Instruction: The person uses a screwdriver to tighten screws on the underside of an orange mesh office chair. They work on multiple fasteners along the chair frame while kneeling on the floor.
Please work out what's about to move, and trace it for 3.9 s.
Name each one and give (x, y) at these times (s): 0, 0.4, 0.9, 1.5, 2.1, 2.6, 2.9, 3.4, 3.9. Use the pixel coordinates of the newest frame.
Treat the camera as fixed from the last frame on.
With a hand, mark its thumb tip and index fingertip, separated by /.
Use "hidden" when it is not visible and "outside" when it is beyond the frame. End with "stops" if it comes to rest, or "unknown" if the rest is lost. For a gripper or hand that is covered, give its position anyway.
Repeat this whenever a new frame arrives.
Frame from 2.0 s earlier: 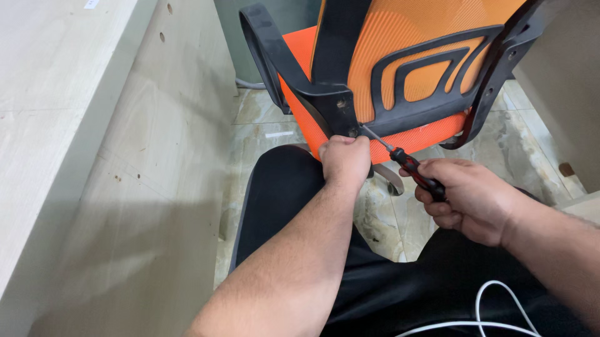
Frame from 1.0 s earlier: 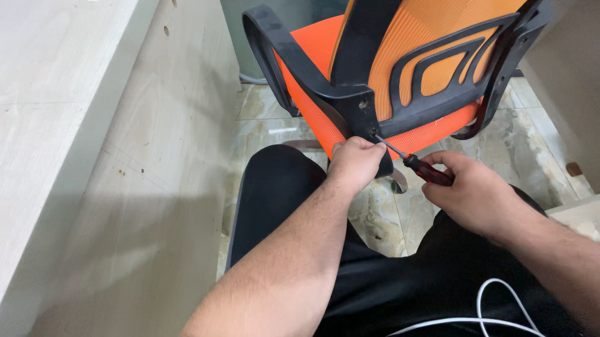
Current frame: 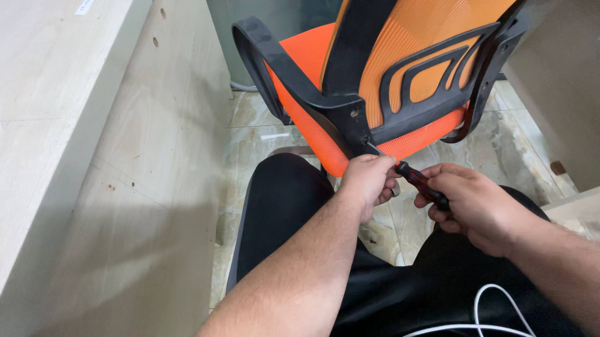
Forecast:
left hand: (394, 159)/(397, 167) (401, 152)/(401, 163) (398, 153)/(398, 165) (406, 156)/(402, 174) (413, 157)/(409, 175) (410, 157)/(411, 176) (408, 160)/(405, 185) (411, 159)/(410, 184) (406, 154)/(403, 183)
right hand: (427, 177)/(414, 179) (429, 178)/(415, 179) (426, 178)/(406, 186) (423, 176)/(416, 178) (420, 185)/(420, 175) (429, 174)/(417, 182) (418, 190)/(421, 192) (418, 194)/(424, 196) (413, 180)/(417, 196)

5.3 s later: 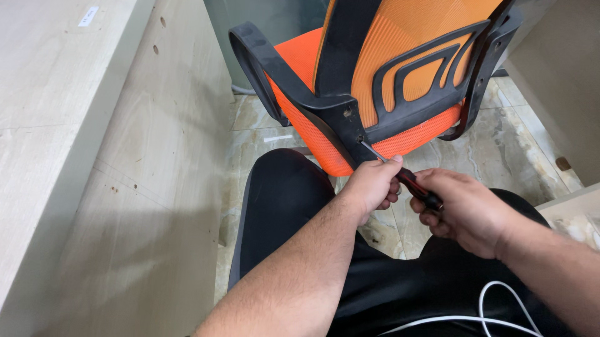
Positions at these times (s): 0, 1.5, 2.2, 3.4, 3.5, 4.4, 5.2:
left hand: (400, 154)/(403, 179) (399, 158)/(404, 182) (402, 154)/(409, 179) (404, 151)/(406, 184) (402, 147)/(409, 179) (403, 153)/(407, 176) (412, 159)/(411, 180)

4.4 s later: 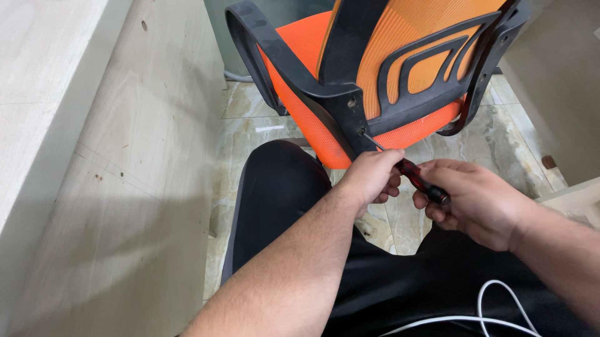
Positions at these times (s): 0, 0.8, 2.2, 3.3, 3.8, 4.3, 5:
right hand: (419, 166)/(405, 178) (429, 170)/(411, 178) (431, 173)/(422, 183) (422, 172)/(418, 175) (432, 171)/(412, 181) (434, 168)/(415, 178) (417, 176)/(414, 178)

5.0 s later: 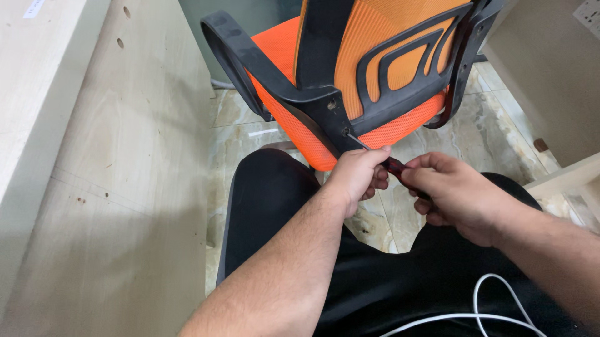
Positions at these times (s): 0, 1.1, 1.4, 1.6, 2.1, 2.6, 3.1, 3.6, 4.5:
right hand: (402, 173)/(400, 176) (415, 174)/(397, 180) (402, 184)/(398, 175) (412, 175)/(397, 178) (406, 178)/(402, 180) (409, 173)/(408, 167) (401, 182)/(405, 169) stops

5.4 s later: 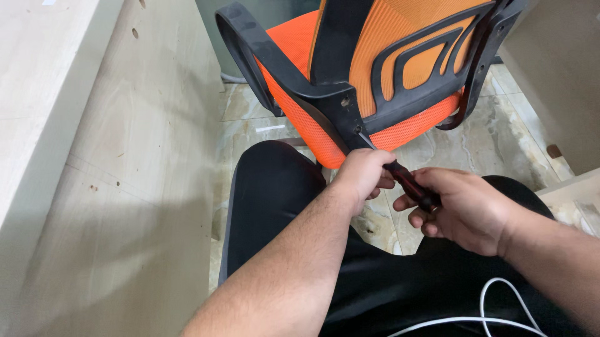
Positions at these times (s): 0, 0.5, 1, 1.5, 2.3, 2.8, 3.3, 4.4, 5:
left hand: (393, 153)/(396, 164) (390, 151)/(394, 164) (402, 153)/(394, 175) (405, 154)/(403, 172) (401, 154)/(397, 175) (404, 151)/(400, 170) (396, 151)/(400, 164) (402, 152)/(395, 175) (397, 153)/(401, 166)
right hand: (417, 176)/(398, 186) (422, 168)/(413, 177) (417, 180)/(416, 177) (409, 181)/(406, 173) (406, 180)/(408, 175) (415, 174)/(416, 176) (424, 176)/(408, 189) (410, 181)/(411, 177) (427, 174)/(412, 184)

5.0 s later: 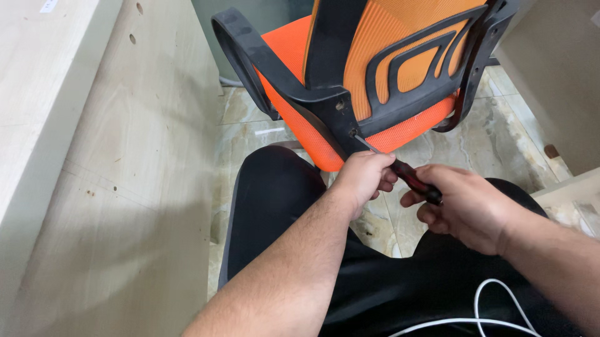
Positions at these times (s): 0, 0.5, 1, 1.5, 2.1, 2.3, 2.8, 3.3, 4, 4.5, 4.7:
right hand: (423, 175)/(408, 184) (419, 172)/(401, 182) (414, 172)/(406, 183) (408, 183)/(408, 176) (405, 185)/(408, 174) (417, 169)/(407, 178) (422, 173)/(412, 176) (417, 176)/(412, 175) (418, 186)/(414, 168) (426, 170)/(416, 175) (429, 175)/(417, 179)

